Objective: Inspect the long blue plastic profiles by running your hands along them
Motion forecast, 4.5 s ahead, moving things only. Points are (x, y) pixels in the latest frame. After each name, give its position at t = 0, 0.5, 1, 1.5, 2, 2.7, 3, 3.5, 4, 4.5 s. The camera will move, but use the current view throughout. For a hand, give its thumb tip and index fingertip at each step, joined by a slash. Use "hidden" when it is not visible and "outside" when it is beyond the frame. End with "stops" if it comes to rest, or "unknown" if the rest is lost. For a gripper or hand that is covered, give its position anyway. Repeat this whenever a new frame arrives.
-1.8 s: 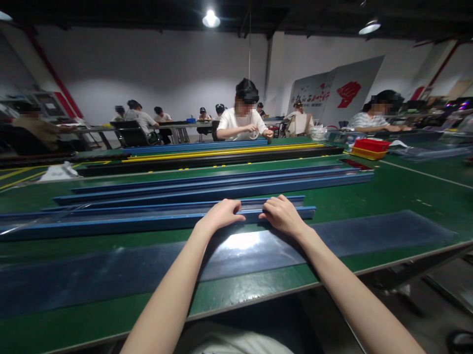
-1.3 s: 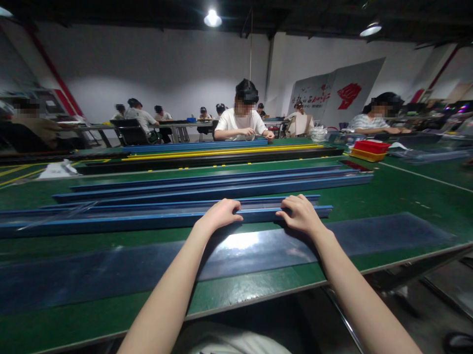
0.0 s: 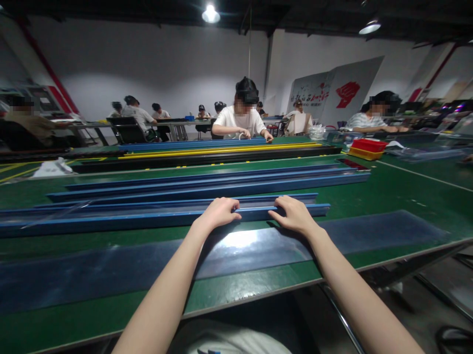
right hand: (270, 211)/(276, 212) (264, 212)/(272, 213) (268, 212)/(276, 214) (269, 212)/(275, 214) (269, 213)/(276, 213) (269, 213)/(276, 214) (269, 213)/(276, 214) (269, 213)/(276, 215) (267, 213)/(275, 215) (260, 214)/(264, 215)

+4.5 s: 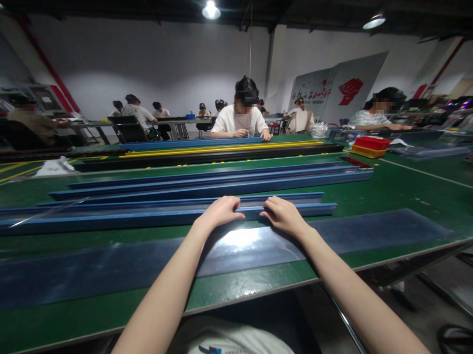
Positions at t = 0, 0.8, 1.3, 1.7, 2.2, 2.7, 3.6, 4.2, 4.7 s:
long blue plastic channel profile: (144, 213) (155, 212) (157, 213) (157, 213) (158, 213) (157, 214) (171, 213) stops
right hand: (261, 212)/(265, 213) (278, 209)/(282, 213) (280, 209)/(282, 211) (279, 210)/(282, 210) (274, 210)/(280, 211) (261, 210)/(268, 212) (277, 208)/(283, 210) (263, 212)/(269, 211) (262, 211)/(269, 213)

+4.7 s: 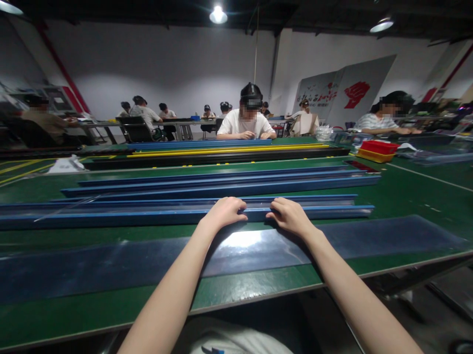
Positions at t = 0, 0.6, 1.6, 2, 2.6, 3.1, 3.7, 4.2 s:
long blue plastic channel profile: (177, 212) (187, 212) stops
right hand: (267, 213)/(273, 216) (278, 212)/(284, 216) (277, 213)/(283, 215) (277, 213)/(283, 215) (277, 213)/(282, 215) (277, 213)/(282, 215) (272, 216)/(271, 212) (267, 215)/(268, 211)

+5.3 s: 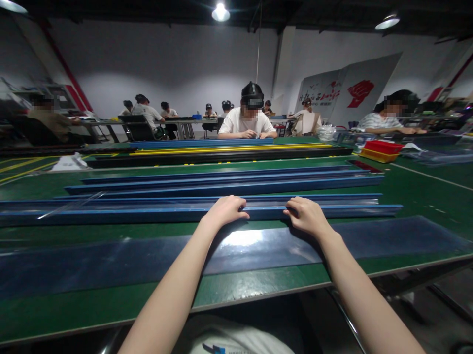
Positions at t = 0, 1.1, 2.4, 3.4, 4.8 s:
long blue plastic channel profile: (202, 209) (212, 209) (223, 209) stops
right hand: (286, 210)/(288, 214) (281, 210)/(286, 214) (279, 210)/(284, 213) (273, 208)/(269, 210) (271, 212)/(270, 209)

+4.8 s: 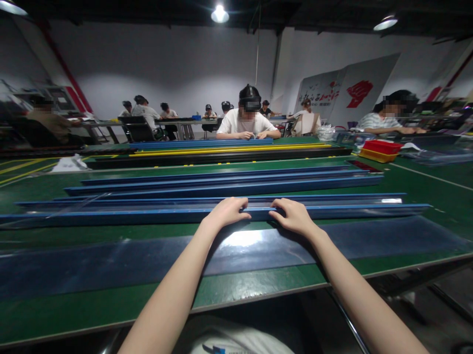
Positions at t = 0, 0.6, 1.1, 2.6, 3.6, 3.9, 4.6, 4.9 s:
long blue plastic channel profile: (222, 209) (222, 210) (222, 210) (225, 209) (231, 210) (244, 209) stops
right hand: (270, 212)/(270, 209) (272, 211)/(273, 213) (272, 211)/(274, 214) (275, 210)/(279, 212) (267, 210)/(271, 212) (278, 210)/(282, 212) (270, 212)/(275, 213) (272, 210)/(277, 214)

